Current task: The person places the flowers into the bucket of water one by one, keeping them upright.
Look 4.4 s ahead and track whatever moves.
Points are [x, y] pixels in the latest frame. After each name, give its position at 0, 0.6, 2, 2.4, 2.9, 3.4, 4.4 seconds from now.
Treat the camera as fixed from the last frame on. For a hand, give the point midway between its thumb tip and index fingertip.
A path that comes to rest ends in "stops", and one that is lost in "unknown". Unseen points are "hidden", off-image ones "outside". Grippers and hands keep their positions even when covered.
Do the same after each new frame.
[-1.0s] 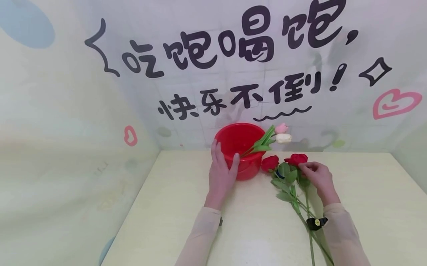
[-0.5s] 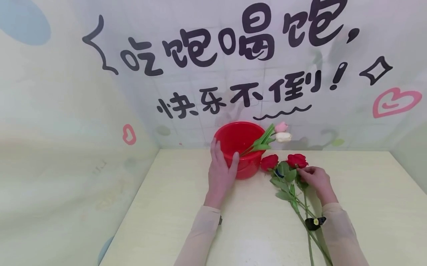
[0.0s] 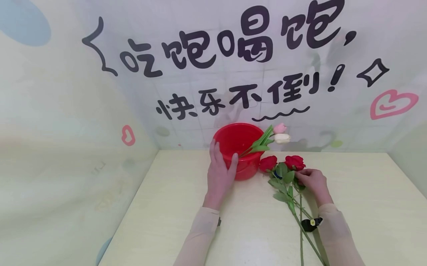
red rose: [300, 191] [300, 191] [303, 187] [304, 184] [310, 177] [316, 170] [328, 159]
right hand: [290, 174] [291, 176] [295, 166] [297, 162] [304, 157] [312, 149] [327, 141]

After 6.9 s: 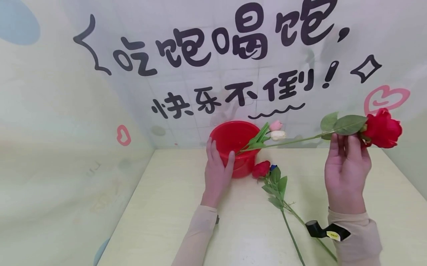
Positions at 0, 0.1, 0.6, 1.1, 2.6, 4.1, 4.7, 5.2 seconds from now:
red rose: [334, 132] [325, 134] [290, 137] [278, 140] [268, 144] [271, 149] stops
right hand: [347, 129] [339, 130] [302, 134] [287, 138] [273, 142] [267, 161] [261, 173] [261, 183]

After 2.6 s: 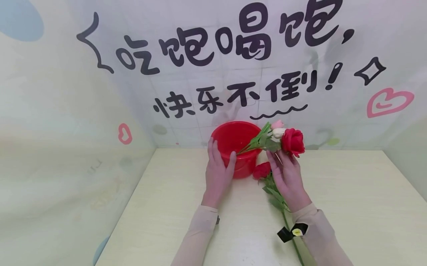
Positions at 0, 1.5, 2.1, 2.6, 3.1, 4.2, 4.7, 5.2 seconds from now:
right hand: [275, 143] [269, 162] [262, 174] [262, 184] [263, 182] [260, 183] [263, 177] [267, 172]

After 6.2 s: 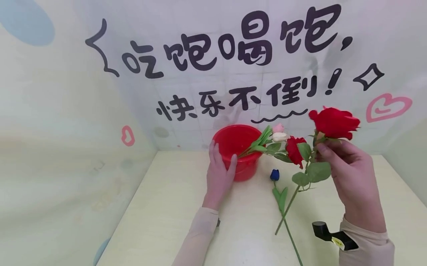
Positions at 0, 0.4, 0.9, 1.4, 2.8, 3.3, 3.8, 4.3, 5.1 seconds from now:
red rose: [308, 167] [324, 149] [335, 139] [321, 137] [273, 143] [267, 146] [266, 146] [266, 145] [268, 143]
right hand: [311, 146] [343, 130] [359, 128] [339, 131] [280, 138] [274, 139] [273, 140] [274, 140] [267, 143]

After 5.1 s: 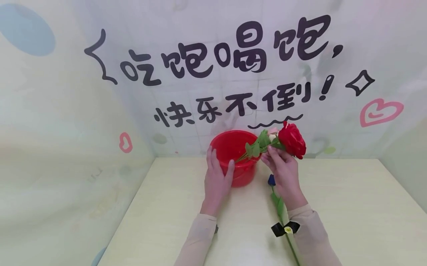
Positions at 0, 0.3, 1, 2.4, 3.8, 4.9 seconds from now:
blue tulip: [280, 211] [280, 211] [280, 211] [279, 211] [280, 211] [275, 202]
right hand: [264, 147] [260, 150] [267, 171] [265, 186] [266, 190] [259, 176]

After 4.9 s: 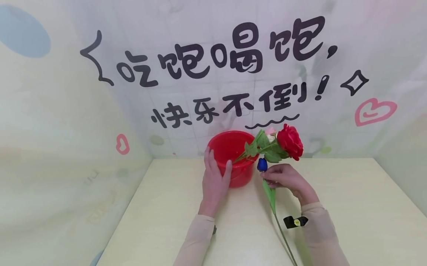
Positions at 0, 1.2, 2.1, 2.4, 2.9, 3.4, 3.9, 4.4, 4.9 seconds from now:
blue tulip: [272, 201] [269, 193] [290, 153] [301, 146] [291, 142] [272, 147] [262, 151] [256, 153] [255, 153]
right hand: [256, 176] [262, 165] [319, 133] [329, 134] [315, 137] [284, 141] [270, 144] [262, 148] [259, 149]

